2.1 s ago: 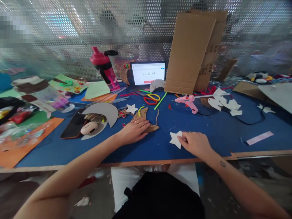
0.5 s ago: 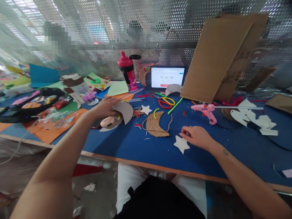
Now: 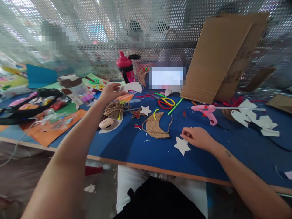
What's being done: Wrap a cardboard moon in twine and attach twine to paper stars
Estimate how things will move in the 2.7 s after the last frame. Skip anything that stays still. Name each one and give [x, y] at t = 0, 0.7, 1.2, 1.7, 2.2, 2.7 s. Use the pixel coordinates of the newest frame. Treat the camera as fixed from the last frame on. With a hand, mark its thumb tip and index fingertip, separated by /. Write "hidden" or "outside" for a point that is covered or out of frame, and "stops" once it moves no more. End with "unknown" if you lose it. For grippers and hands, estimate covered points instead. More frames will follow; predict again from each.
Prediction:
grey cardboard crescent: [133, 86] [140, 99] stops
ball of jute twine: [114, 109] [114, 109] [116, 109] [52, 32] hidden [105, 101]
left hand: [127, 92]/[120, 86] [109, 105]/[104, 103] [116, 112]/[117, 99] [60, 40]/[36, 9] [101, 24]/outside [114, 101]/[111, 92]
right hand: [182, 135]/[184, 137] [183, 137]/[185, 138] [183, 137]/[185, 138] [183, 136]/[185, 138] [138, 127]/[137, 115] [179, 72]/[185, 95]

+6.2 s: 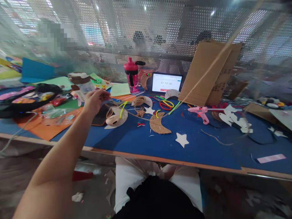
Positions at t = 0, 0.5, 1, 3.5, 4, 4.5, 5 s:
left hand: [103, 91]/[107, 94] [110, 86]/[117, 87] [124, 102]/[125, 100] unknown

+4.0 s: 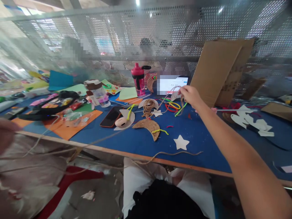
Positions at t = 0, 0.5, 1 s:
right hand: [180, 89]/[178, 95] [128, 73]/[126, 76] [148, 111]/[145, 103]

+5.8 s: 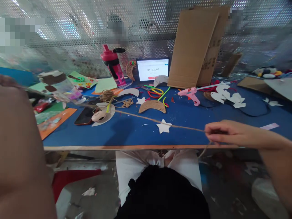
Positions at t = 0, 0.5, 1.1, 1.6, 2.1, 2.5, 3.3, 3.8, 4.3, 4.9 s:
right hand: [205, 137]/[213, 143] [182, 110]/[180, 113] [167, 113]/[168, 115] [167, 117]/[167, 120] [169, 119]/[169, 121] [169, 125]/[170, 123] [169, 126]/[170, 125] [171, 125]/[170, 126] stops

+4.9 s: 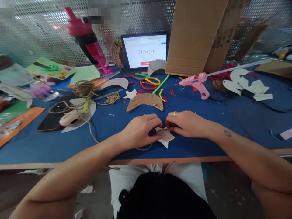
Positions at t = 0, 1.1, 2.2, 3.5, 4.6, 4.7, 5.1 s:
left hand: [162, 135]/[159, 131] [157, 131]/[159, 133] [157, 128]/[158, 130] [162, 139]/[156, 134] [160, 139]/[158, 134] [158, 138]/[157, 135] [152, 130]/[157, 132]

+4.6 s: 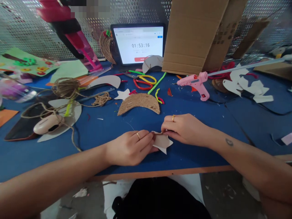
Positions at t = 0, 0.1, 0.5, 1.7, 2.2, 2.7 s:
left hand: [157, 149]/[154, 143] [155, 148]/[153, 144] [147, 139]/[153, 140] [159, 144]/[156, 135] [159, 145]/[157, 134] [158, 146]/[154, 140]
right hand: [166, 131]/[165, 133] [165, 131]/[165, 134] [165, 131]/[165, 134] [167, 131]/[164, 133] [175, 124]/[175, 125] [203, 97]/[212, 93]

